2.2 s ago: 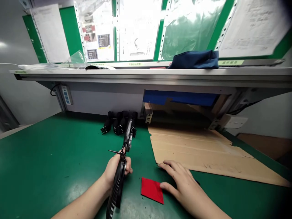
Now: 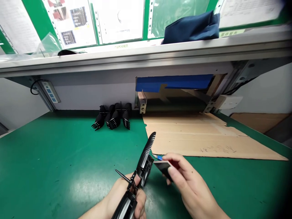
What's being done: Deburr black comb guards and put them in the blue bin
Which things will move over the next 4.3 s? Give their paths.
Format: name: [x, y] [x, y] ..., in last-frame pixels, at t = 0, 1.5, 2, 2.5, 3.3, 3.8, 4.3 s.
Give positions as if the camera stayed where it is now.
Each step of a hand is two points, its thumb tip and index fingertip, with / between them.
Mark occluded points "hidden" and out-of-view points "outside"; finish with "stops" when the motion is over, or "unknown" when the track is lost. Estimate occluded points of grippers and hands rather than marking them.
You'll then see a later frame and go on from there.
red square sanding pad: [164, 168] [156, 178] stops
black plastic sprue: [128, 181] [134, 196] [135, 177] [137, 159] [133, 156] [111, 150] [116, 190]
pair of black comb guards: [125, 207] [153, 196] [158, 201] [118, 187] [150, 183] [89, 174] [94, 203]
left hand: [140, 171]/[149, 183] [146, 208]/[136, 201] [154, 195]/[140, 214] [125, 155]/[121, 165] [124, 159]/[133, 166] [101, 140]/[96, 152] [114, 173]/[102, 184]
right hand: [167, 164]/[160, 160] [165, 184]/[158, 177] unknown

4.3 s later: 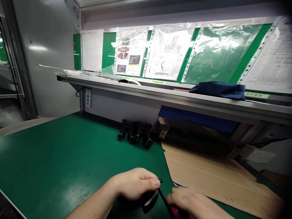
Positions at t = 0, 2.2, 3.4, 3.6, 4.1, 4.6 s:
blue craft knife: [199, 199] [199, 199] [213, 201] [216, 204] [216, 211] [210, 216]
pair of black comb guards: [144, 201] [166, 186] [177, 213] [179, 218] outside [170, 206]
left hand: [161, 182]/[148, 189] [174, 185]/[171, 178] [185, 204]/outside [189, 211]/outside [182, 215]/outside [173, 192]/[176, 198]

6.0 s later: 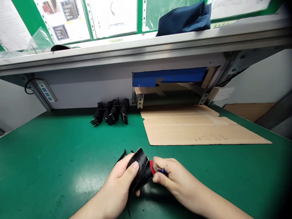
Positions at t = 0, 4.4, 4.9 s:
pair of black comb guards: [139, 172] outside hidden

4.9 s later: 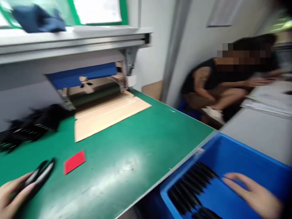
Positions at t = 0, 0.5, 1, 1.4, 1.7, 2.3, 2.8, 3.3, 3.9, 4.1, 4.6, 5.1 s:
blue craft knife: [177, 180] [106, 131] [34, 152] [44, 151] [46, 152] [23, 163] [30, 160] [47, 157] [51, 161] [51, 154] [42, 162] [48, 168]
curved black comb guard: hidden [15, 163] outside outside outside outside outside outside [4, 186] outside outside [3, 182]

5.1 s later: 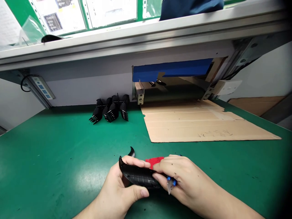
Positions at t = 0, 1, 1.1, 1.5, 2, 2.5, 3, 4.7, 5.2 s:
blue craft knife: [171, 182] [176, 183] [176, 183] [176, 187] [179, 181] [181, 183] [170, 166] [173, 163] [169, 166]
curved black comb guard: [139, 175] [140, 181] [142, 183] [143, 185] [141, 181] [137, 178] [136, 178] [132, 178] [135, 177]
left hand: [150, 192]/[143, 166] [152, 200]/[144, 171] [154, 205]/[146, 173] [155, 207]/[149, 177] [152, 200]/[143, 172] [141, 196]/[135, 164] [138, 195]/[136, 162] [139, 202]/[134, 166] [138, 194]/[137, 163]
right hand: [156, 171]/[157, 181] [158, 177]/[161, 189] [157, 179]/[161, 191] [156, 179]/[160, 191] [161, 174]/[162, 185] [170, 191]/[183, 211] [164, 198]/outside [162, 193]/outside [155, 196]/outside

